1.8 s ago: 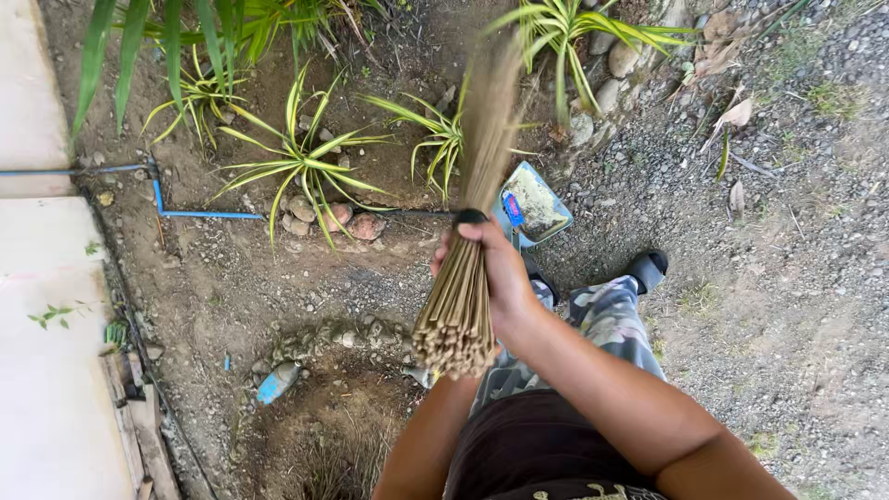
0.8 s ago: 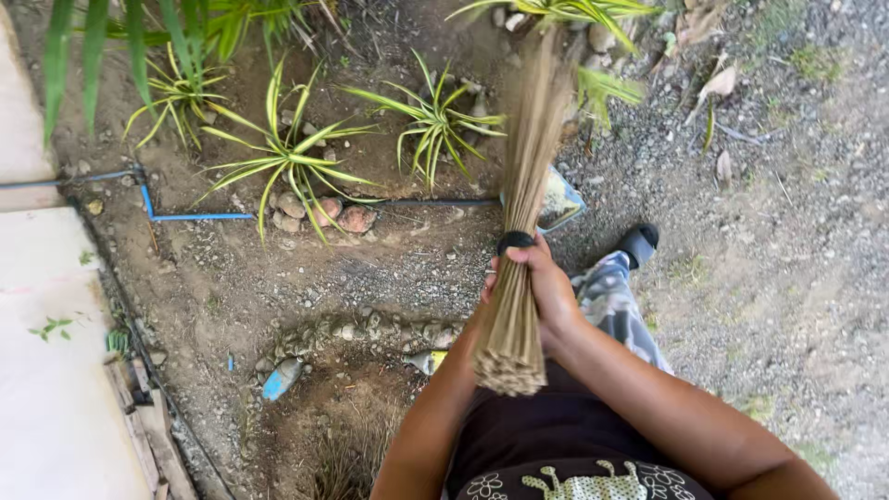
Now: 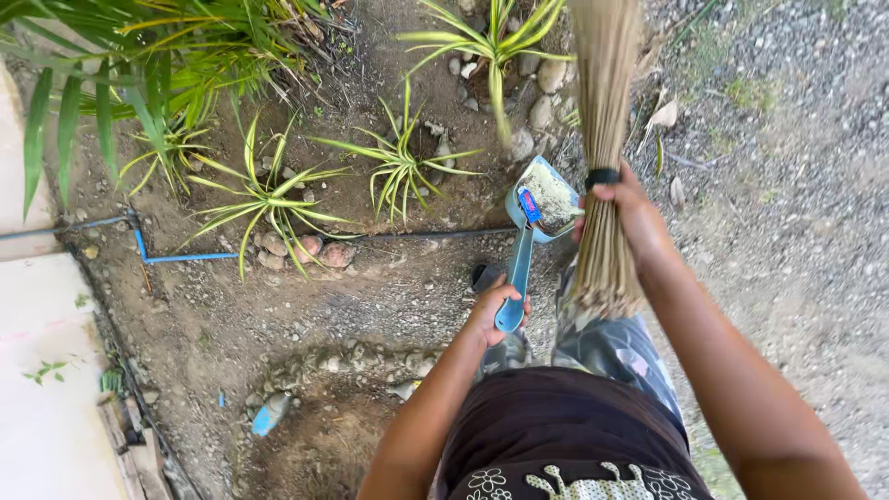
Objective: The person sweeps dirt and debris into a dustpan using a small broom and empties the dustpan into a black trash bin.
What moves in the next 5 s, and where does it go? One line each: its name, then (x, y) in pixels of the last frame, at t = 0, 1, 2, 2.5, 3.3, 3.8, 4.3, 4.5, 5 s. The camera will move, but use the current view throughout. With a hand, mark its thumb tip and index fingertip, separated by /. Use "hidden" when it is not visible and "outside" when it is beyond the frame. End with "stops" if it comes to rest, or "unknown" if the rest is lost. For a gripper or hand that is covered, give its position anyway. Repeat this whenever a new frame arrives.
stick broom with black band: (604, 160) (614, 68) (607, 95) (740, 177) (720, 167) (734, 206) (714, 242) (736, 232) (711, 240)
blue long-handled dustpan: (533, 219) (602, 143) (567, 142) (596, 152) (581, 166) (568, 200) (577, 270) (574, 291) (557, 298)
left hand: (516, 295)/(517, 278) (624, 206)/(618, 196) (593, 211)/(605, 204) (589, 227)/(590, 216) (574, 234)/(568, 226) (556, 274)/(561, 270) (575, 342)/(572, 335) (564, 352)/(572, 349) (558, 367)/(557, 362)
right hand: (601, 193)/(608, 158) (634, 84)/(610, 94) (610, 125)/(610, 114) (747, 185)/(725, 185) (740, 165)/(713, 170) (751, 196)/(733, 201) (746, 244)/(717, 236) (746, 250)/(732, 222) (728, 258)/(714, 241)

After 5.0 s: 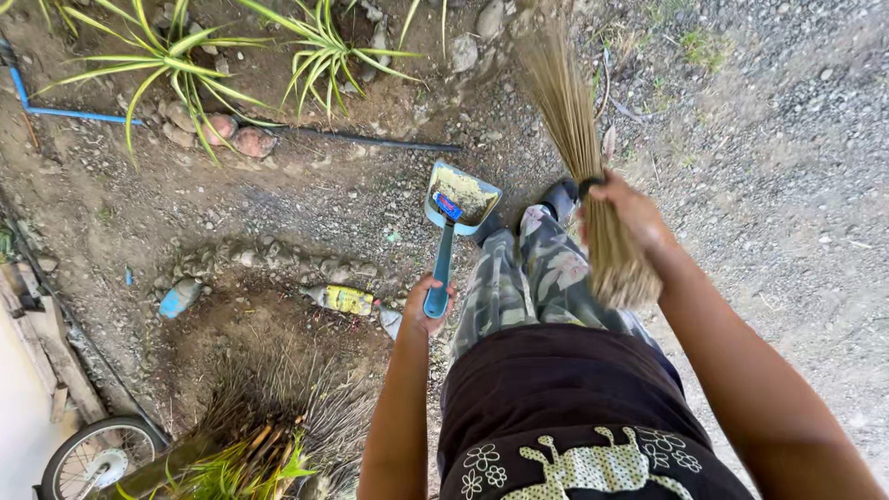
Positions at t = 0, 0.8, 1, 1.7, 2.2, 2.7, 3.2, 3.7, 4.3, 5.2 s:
stick broom with black band: (590, 178) (694, 192) (685, 177) (693, 101) (710, 189) (733, 61) outside outside outside outside
blue long-handled dustpan: (453, 217) (507, 172) (513, 166) (511, 166) (575, 62) outside outside outside outside outside
left hand: (438, 283)/(440, 279) (480, 237)/(491, 240) (484, 240)/(487, 235) (489, 229)/(494, 232) (524, 135)/(523, 132) (556, 40)/(559, 53) outside outside outside outside
right hand: (597, 197)/(597, 180) (704, 188)/(683, 196) (684, 205)/(687, 176) (711, 94)/(686, 106) (721, 192)/(698, 194) (712, 74)/(693, 86) (821, 11)/(812, 12) outside outside outside

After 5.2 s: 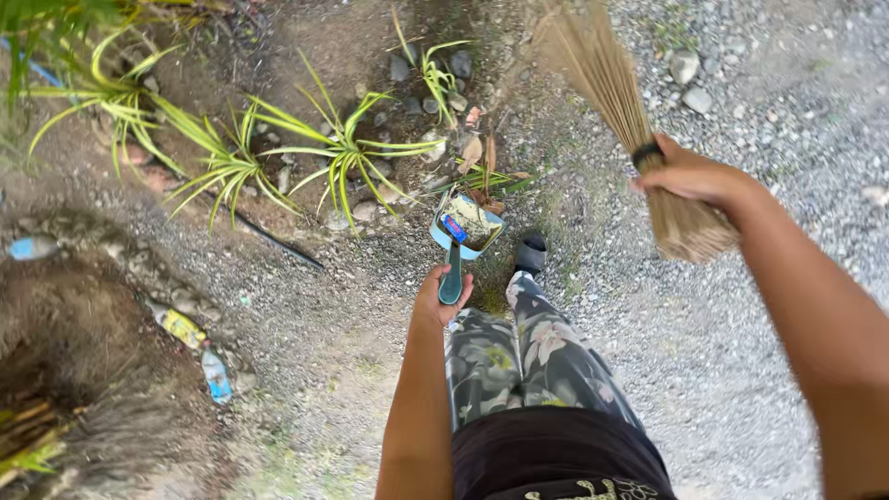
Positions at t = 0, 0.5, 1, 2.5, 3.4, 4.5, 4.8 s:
stick broom with black band: (639, 139) (673, 160) (647, 204) (690, 23) (636, 108) (596, 179) (648, 189)
left hand: (446, 268)/(453, 272) (451, 270)/(454, 272) (444, 275)/(442, 276) (477, 263)/(482, 268) (476, 266)/(484, 269) (476, 268)/(479, 273) (474, 271)/(478, 276)
right hand: (634, 192)/(643, 146) (697, 211)/(686, 180) (674, 271)/(663, 194) (771, 51)/outside (701, 142)/(653, 92) (627, 227)/(611, 164) (672, 253)/(670, 213)

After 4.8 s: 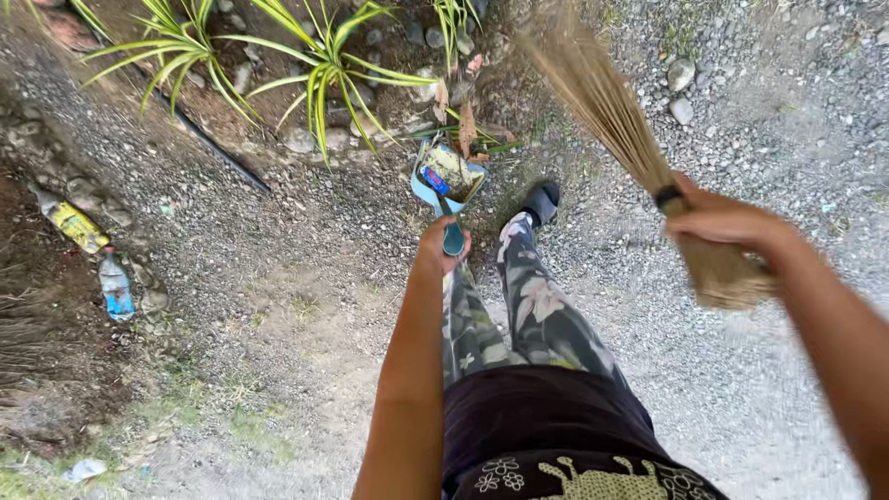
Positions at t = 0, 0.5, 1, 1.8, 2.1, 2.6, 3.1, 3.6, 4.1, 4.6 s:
stick broom with black band: (653, 174) (568, 284) (551, 244) (540, 319) (469, 306) (580, 338) (749, 217) outside outside hidden
blue long-handled dustpan: (443, 185) (433, 205) (408, 203) (389, 213) (390, 221) (486, 194) (692, 19) outside hidden hidden
left hand: (453, 222)/(454, 229) (442, 230)/(444, 233) (423, 215)/(426, 219) (403, 226)/(404, 230) (415, 229)/(416, 232) (485, 241)/(484, 238) (665, 77)/(659, 84) outside unknown
right hand: (662, 239)/(663, 202) (591, 349)/(591, 282) (564, 292)/(567, 233) (552, 382)/(558, 309) (478, 340)/(491, 289) (580, 396)/(597, 327) (744, 270)/(764, 207) outside outside unknown

